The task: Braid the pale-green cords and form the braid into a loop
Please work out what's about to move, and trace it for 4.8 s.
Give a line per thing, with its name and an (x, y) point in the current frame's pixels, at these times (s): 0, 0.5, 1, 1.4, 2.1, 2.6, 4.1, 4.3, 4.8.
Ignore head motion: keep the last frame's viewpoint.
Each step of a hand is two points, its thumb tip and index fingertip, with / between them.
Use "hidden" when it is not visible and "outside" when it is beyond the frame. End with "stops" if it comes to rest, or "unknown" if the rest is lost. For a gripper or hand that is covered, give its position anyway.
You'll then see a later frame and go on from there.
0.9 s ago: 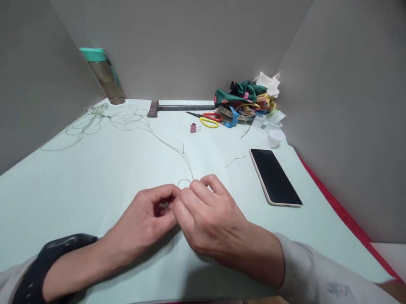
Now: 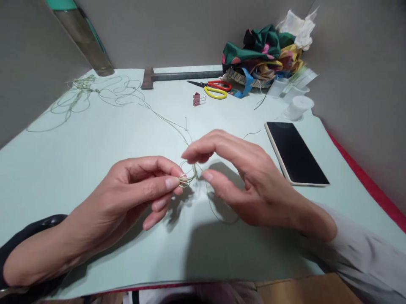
left hand: (190, 181)/(183, 185) (175, 188)/(178, 183) (180, 184)/(181, 178) (178, 182)/(178, 179) (179, 184)/(179, 181) (176, 185)/(177, 182) (177, 183)/(177, 182) (178, 182)/(175, 186) (175, 170)/(170, 181)
right hand: (206, 169)/(186, 168) (185, 178)/(186, 187) (182, 183)/(195, 196) (185, 184)/(191, 192) (190, 193)/(195, 191) (182, 181)/(189, 195) (187, 184)/(188, 203) (190, 179)/(192, 198) (199, 188)/(198, 213)

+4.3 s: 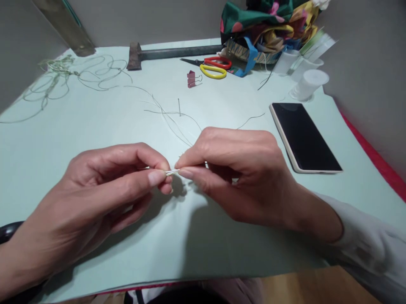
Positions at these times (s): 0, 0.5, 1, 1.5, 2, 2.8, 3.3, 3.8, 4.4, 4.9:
pale-green braided cords: (171, 172) (168, 173) (177, 172) (176, 179) (164, 188) (163, 190) (160, 192) (159, 189) (162, 189) (162, 191)
left hand: (168, 174)/(165, 180) (164, 161)/(160, 173) (168, 169)/(166, 175) (159, 175)/(155, 192) (156, 178)/(160, 197) (162, 186)/(155, 203) (163, 184)/(154, 205) (166, 188)/(158, 204) (170, 188)/(160, 201) (161, 187)/(159, 199)
right hand: (182, 171)/(187, 192) (193, 181)/(194, 209) (190, 195)/(208, 195) (300, 146)/(297, 163) (154, 195)/(176, 208) (180, 178)/(185, 194) (182, 178)/(191, 195) (177, 172)/(186, 189) (162, 179)/(180, 202) (166, 182)/(178, 204)

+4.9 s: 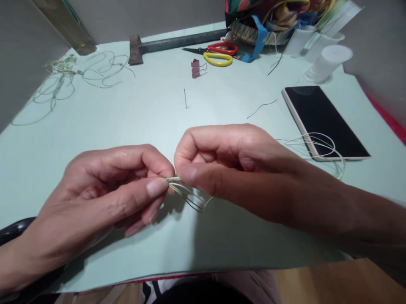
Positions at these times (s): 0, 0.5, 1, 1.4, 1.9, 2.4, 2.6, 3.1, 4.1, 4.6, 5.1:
pale-green braided cords: (173, 182) (172, 184) (172, 183) (170, 174) (170, 171) (170, 170) (172, 174) (175, 181) (170, 171) (174, 162) (171, 159)
left hand: (171, 178)/(170, 190) (175, 184)/(175, 191) (170, 185)/(174, 187) (170, 174)/(171, 184) (170, 170)/(171, 182) (168, 165)/(171, 176) (170, 173)/(171, 185) (170, 180)/(178, 189) (165, 181)/(167, 177) unknown
right hand: (176, 173)/(191, 194) (179, 170)/(193, 192) (171, 171)/(193, 191) (181, 155)/(183, 163) (170, 184)/(182, 182) (180, 165)/(185, 183) (182, 143)/(191, 164) (168, 168)/(177, 209) (176, 165)/(183, 184) (183, 155)/(180, 175) (185, 157)/(178, 178)

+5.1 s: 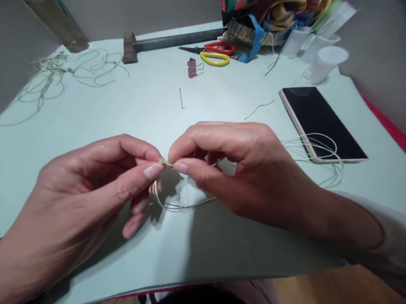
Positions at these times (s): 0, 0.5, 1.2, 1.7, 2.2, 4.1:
right hand: (180, 161)/(172, 184) (177, 168)/(172, 189) (189, 145)/(173, 147) (181, 158)/(166, 179) (175, 163)/(174, 179) (181, 165)/(180, 184)

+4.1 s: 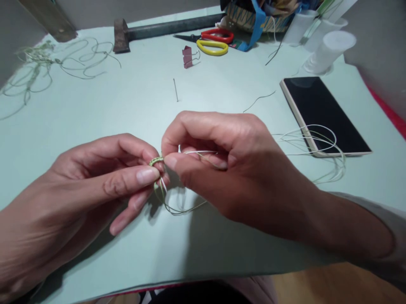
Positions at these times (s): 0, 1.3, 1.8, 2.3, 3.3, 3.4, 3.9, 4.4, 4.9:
left hand: (151, 174)/(149, 164) (155, 169)/(147, 164) (149, 172)/(142, 164) (153, 172)/(144, 165) (162, 165)/(154, 164) (163, 165)/(154, 167) (159, 163)/(151, 167) (155, 169)/(147, 165) (162, 167)/(158, 164)
right hand: (176, 161)/(174, 180) (169, 167)/(172, 181) (170, 171)/(171, 174) (171, 172)/(172, 175) (164, 168)/(171, 182) (158, 174)/(173, 183) (171, 176)/(183, 186) (154, 160)/(171, 178) (170, 163)/(172, 179)

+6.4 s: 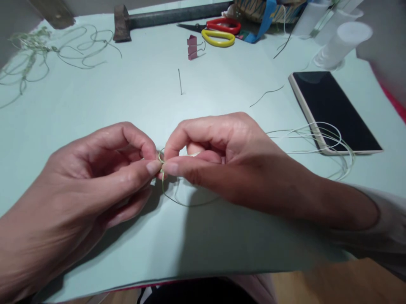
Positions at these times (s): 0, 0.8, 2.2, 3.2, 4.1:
pale-green braided cords: (162, 166) (164, 167) (166, 154) (172, 158) (171, 159)
left hand: (163, 169)/(151, 167) (168, 160)/(156, 167) (163, 149)/(167, 160) (158, 161)/(171, 171) (176, 155)/(171, 171)
right hand: (170, 164)/(177, 182) (172, 164)/(168, 184) (167, 161)/(182, 173) (174, 156)/(180, 172) (174, 156)/(177, 164)

